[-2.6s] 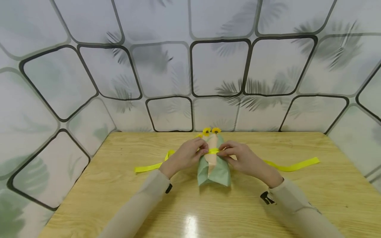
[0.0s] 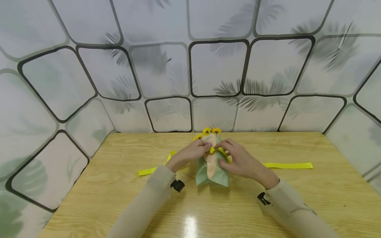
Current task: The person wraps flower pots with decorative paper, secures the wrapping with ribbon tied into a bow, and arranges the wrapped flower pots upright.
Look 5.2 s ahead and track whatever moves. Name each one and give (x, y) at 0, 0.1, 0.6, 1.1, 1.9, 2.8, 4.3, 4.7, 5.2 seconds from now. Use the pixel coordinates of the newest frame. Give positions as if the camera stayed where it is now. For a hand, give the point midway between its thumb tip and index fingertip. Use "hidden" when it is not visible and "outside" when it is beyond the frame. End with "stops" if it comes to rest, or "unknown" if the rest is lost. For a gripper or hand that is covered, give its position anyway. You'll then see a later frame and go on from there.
yellow ribbon: (213, 150) (213, 150) (211, 151) (210, 152) (213, 152) (220, 155) stops
left hand: (211, 149) (211, 149) (215, 155) (215, 158) (216, 156) (217, 160) stops
right hand: (216, 154) (216, 153) (215, 153) (216, 154) (221, 151) (236, 164) (274, 142) (276, 137) (278, 141)

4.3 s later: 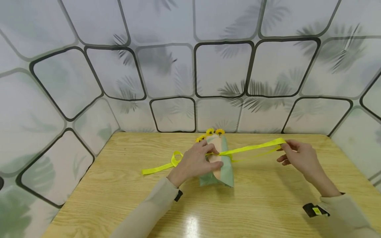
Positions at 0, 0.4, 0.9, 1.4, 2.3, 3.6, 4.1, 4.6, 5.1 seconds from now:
left hand: (219, 161) (219, 161) (219, 161) (219, 160) (205, 157) (194, 153) (190, 155) (190, 164) (189, 161)
right hand: (278, 143) (280, 138) (282, 143) (252, 158) (234, 163) (241, 157) (240, 163) stops

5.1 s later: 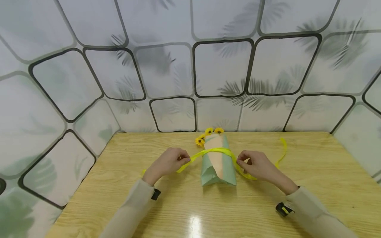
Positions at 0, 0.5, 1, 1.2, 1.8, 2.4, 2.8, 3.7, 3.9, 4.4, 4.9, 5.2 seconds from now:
yellow ribbon: (218, 150) (218, 151) (218, 150) (218, 150) (218, 149) (218, 149) (219, 148) (206, 151) (203, 151) (201, 152) (201, 151) (202, 148)
left hand: (190, 161) (186, 162) (192, 148) (194, 147) (195, 146) (197, 146) (197, 150) (197, 150) (199, 148) (198, 145) (189, 147) (174, 150)
right hand: (238, 163) (243, 166) (241, 169) (243, 165) (283, 153) (279, 148) (262, 131) (206, 140) (204, 146) (203, 149) (205, 149) (208, 147)

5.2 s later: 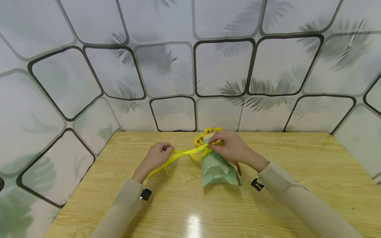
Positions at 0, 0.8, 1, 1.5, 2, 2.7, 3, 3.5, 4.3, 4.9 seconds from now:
yellow ribbon: (202, 148) (207, 147) (207, 147) (207, 147) (207, 146) (209, 143) (212, 144) (212, 147) (209, 145) (209, 145)
left hand: (174, 150) (164, 156) (174, 152) (233, 170) (232, 163) (223, 164) (222, 162) (206, 151) (202, 149) (209, 146)
right hand: (208, 147) (221, 143) (220, 144) (219, 144) (219, 141) (219, 146) (219, 146) (217, 146) (215, 143) (213, 143)

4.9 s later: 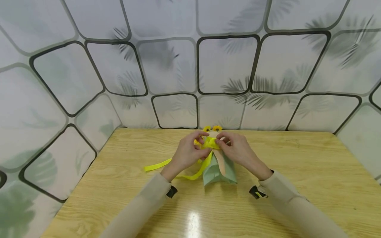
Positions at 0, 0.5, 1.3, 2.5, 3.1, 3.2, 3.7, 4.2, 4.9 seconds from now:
left hand: (210, 144) (211, 143) (212, 141) (210, 146) (210, 147) (210, 147) (203, 148) (197, 151) (193, 146)
right hand: (215, 141) (215, 141) (217, 145) (217, 145) (218, 145) (218, 146) (225, 142) (234, 143) (237, 143)

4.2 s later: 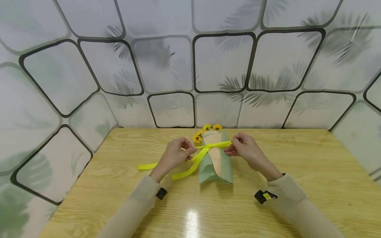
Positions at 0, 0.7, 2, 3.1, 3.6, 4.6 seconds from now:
left hand: (194, 150) (190, 145) (194, 148) (191, 155) (193, 149) (217, 170)
right hand: (231, 141) (234, 141) (226, 149) (233, 156) (233, 151) (222, 158)

